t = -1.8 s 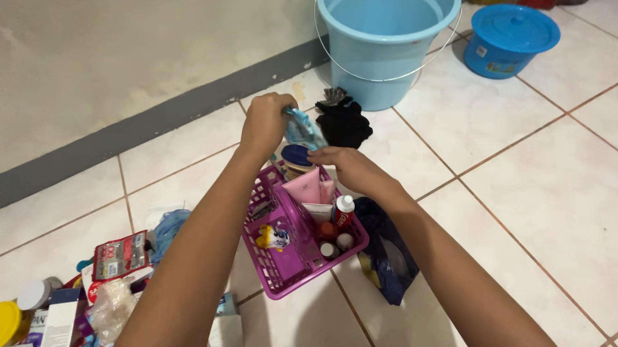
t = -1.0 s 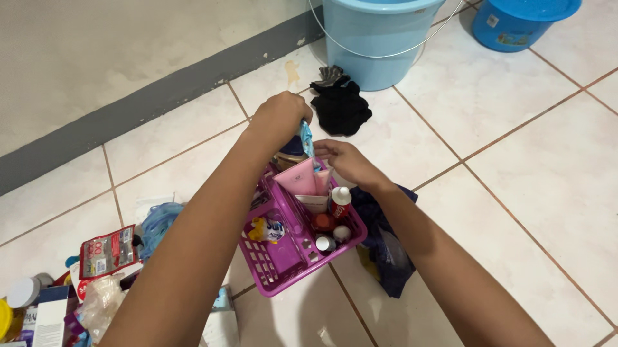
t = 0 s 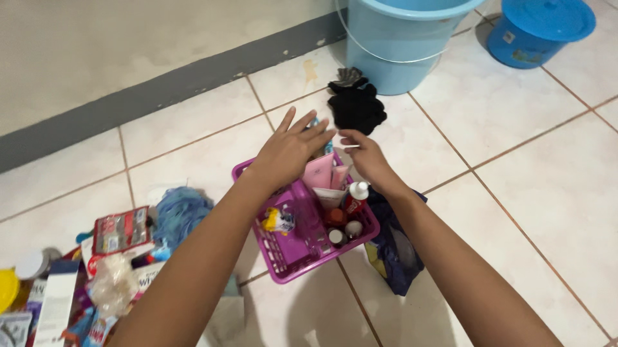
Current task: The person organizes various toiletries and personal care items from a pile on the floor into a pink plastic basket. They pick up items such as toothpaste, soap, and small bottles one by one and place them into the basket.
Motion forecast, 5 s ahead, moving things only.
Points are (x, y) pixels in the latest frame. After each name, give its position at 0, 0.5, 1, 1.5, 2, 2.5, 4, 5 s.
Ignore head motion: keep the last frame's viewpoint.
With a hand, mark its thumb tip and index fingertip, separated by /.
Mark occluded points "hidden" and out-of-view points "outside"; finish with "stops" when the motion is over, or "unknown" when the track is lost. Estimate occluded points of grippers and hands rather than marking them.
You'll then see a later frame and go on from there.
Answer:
cream soap piece: (114, 279) (114, 279) (114, 279) (114, 279) (101, 294) (122, 282) (146, 294) (142, 305)
clear plastic wrapper: (112, 286) (112, 286) (112, 286) (112, 286) (103, 302) (126, 288) (158, 302) (154, 312)
left hand: (312, 150)/(332, 129) (236, 235)/(261, 212) (189, 258)/(179, 225) (77, 304)/(65, 282) (82, 276)/(80, 261) (100, 265)/(100, 252) (133, 316)/(138, 289) (136, 306)/(136, 289)
right hand: (352, 151)/(340, 132) (301, 204)/(304, 192) (245, 265)/(253, 263) (153, 310)/(149, 290) outside/(137, 307) outside/(141, 311) (150, 297)/(154, 291) (118, 325)/(134, 303)

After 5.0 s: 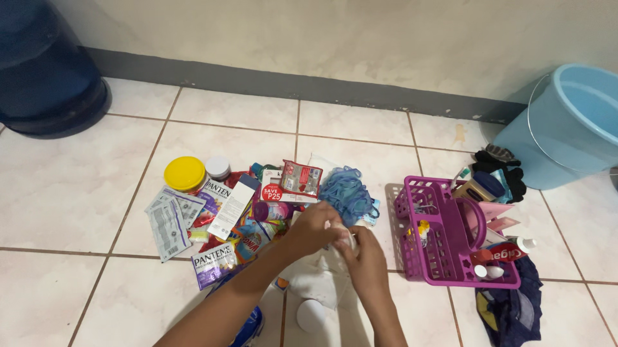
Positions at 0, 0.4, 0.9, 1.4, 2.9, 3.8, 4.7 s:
cream soap piece: (341, 238) (349, 229) (345, 223) (336, 215) (363, 224) hidden hidden
clear plastic wrapper: (339, 249) (349, 240) (345, 245) (340, 240) hidden outside outside
left hand: (344, 237)/(336, 226) (343, 225)/(339, 223) (341, 231)/(341, 207) (338, 218)/(339, 208) (354, 229)/(361, 203) (440, 242)/(438, 244) (429, 256)/(424, 248)
right hand: (337, 242)/(348, 233) (356, 230)/(348, 230) (354, 231)/(346, 234) (344, 235)/(349, 237) (368, 232)/(371, 222) (464, 274)/(462, 267) (461, 274)/(461, 268)

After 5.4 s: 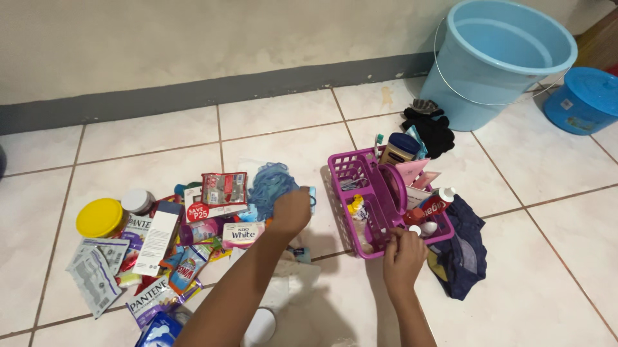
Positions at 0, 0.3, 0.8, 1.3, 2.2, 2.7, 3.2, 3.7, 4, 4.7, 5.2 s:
white soap bar: (303, 230) (306, 229) (312, 226) (313, 199) (359, 218) hidden hidden hidden (365, 220) stops
orange soap piece: (270, 227) (270, 227) (270, 227) (270, 227) (270, 227) (270, 227) (270, 227) (270, 227) (274, 223) (285, 216) (292, 210)
left hand: (304, 205)/(303, 197) (298, 220)/(297, 218) (306, 223)/(303, 225) (313, 208)/(305, 199) (351, 222)/(355, 205) (372, 233)/(372, 230) (368, 222)/(362, 220) (371, 219)/(370, 206) (308, 195)/(299, 197) (279, 222)/(271, 215) (293, 209)/(285, 207)
right hand: (393, 238)/(392, 232) (392, 238)/(392, 232) (391, 234)/(392, 229) (359, 248)/(356, 230) (364, 230)/(361, 215) (365, 196)/(355, 207) (385, 230)/(380, 232) (378, 241)/(370, 242) (366, 233)/(366, 234) (365, 229)/(368, 230) (378, 227)/(375, 225)

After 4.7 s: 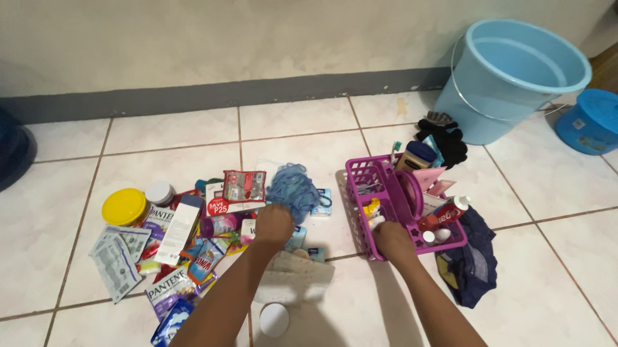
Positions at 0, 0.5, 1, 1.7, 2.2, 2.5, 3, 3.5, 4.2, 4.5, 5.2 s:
orange soap piece: (299, 215) (307, 210) (394, 230) (385, 242) (380, 249) hidden hidden hidden hidden hidden hidden
small beige soap piece: (300, 254) (300, 254) (300, 254) (300, 254) hidden hidden hidden (316, 238) hidden hidden hidden
left hand: (292, 222)/(284, 215) (307, 209)/(299, 207) (387, 225)/(393, 220) (387, 237)/(383, 236) (345, 196)/(339, 194) (305, 241)/(305, 234) (302, 245)/(302, 244) (317, 238)/(315, 228) (388, 238)/(386, 238) stops
right hand: (376, 233)/(377, 235) (388, 232)/(385, 230) (409, 235)/(404, 231) (412, 240)/(406, 231) (389, 239)/(395, 225) (382, 231)/(396, 222) (382, 234)/(389, 202) (387, 230)/(389, 204) (410, 257)/(416, 248) stops

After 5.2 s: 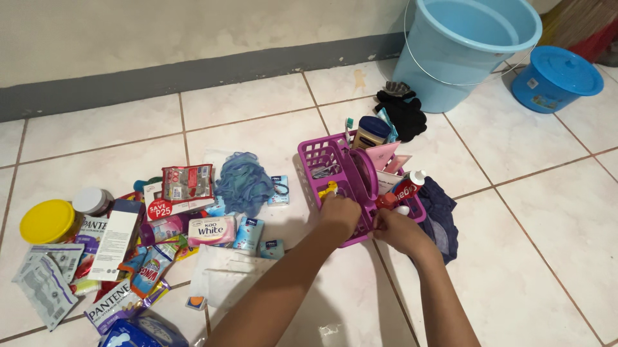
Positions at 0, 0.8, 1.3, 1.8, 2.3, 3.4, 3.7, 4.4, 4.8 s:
red and silver sachet: (187, 182) (187, 182) (187, 182) (187, 182) (187, 182) (187, 182) (187, 182) (190, 174) (197, 200)
left hand: (348, 217)/(349, 219) (354, 221)/(353, 222) (269, 193)/(266, 186) (157, 223)/(158, 219) (137, 234)/(135, 224) (131, 228)/(127, 212) (122, 221)/(118, 208) (178, 189)/(178, 176) (185, 194)/(192, 185)
right hand: (372, 235)/(379, 227) (372, 235)/(379, 230) (337, 249)/(343, 240) (274, 237)/(285, 208) (212, 280)/(210, 255) (228, 289)/(209, 264) (210, 240)/(203, 228) (211, 244)/(203, 218) (226, 207)/(237, 177)

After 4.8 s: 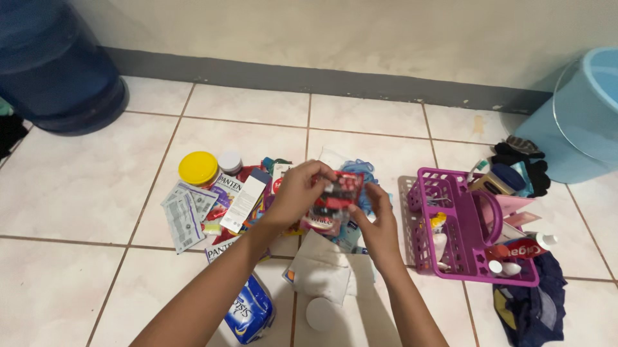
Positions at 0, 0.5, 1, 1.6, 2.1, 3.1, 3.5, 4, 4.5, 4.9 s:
red and silver sachet: (337, 193) (345, 237) (339, 243) (335, 247) (335, 243) (329, 242) (331, 241) (335, 238) (331, 232) (340, 232)
left hand: (325, 184)/(332, 179) (334, 216)/(340, 212) (338, 226)/(340, 225) (336, 227)/(338, 225) (340, 229)/(341, 227) (334, 231)/(336, 231) (335, 231)/(330, 230) (333, 223)/(335, 226) (326, 223)/(329, 221) (339, 221)/(339, 218)
right hand: (352, 207)/(367, 184) (360, 223)/(361, 221) (361, 225)/(351, 224) (346, 232)/(339, 229) (349, 230)/(346, 226) (340, 232)/(336, 225) (345, 230)/(337, 226) (351, 231)/(345, 228) (346, 225)/(341, 217) (352, 227)/(350, 221)

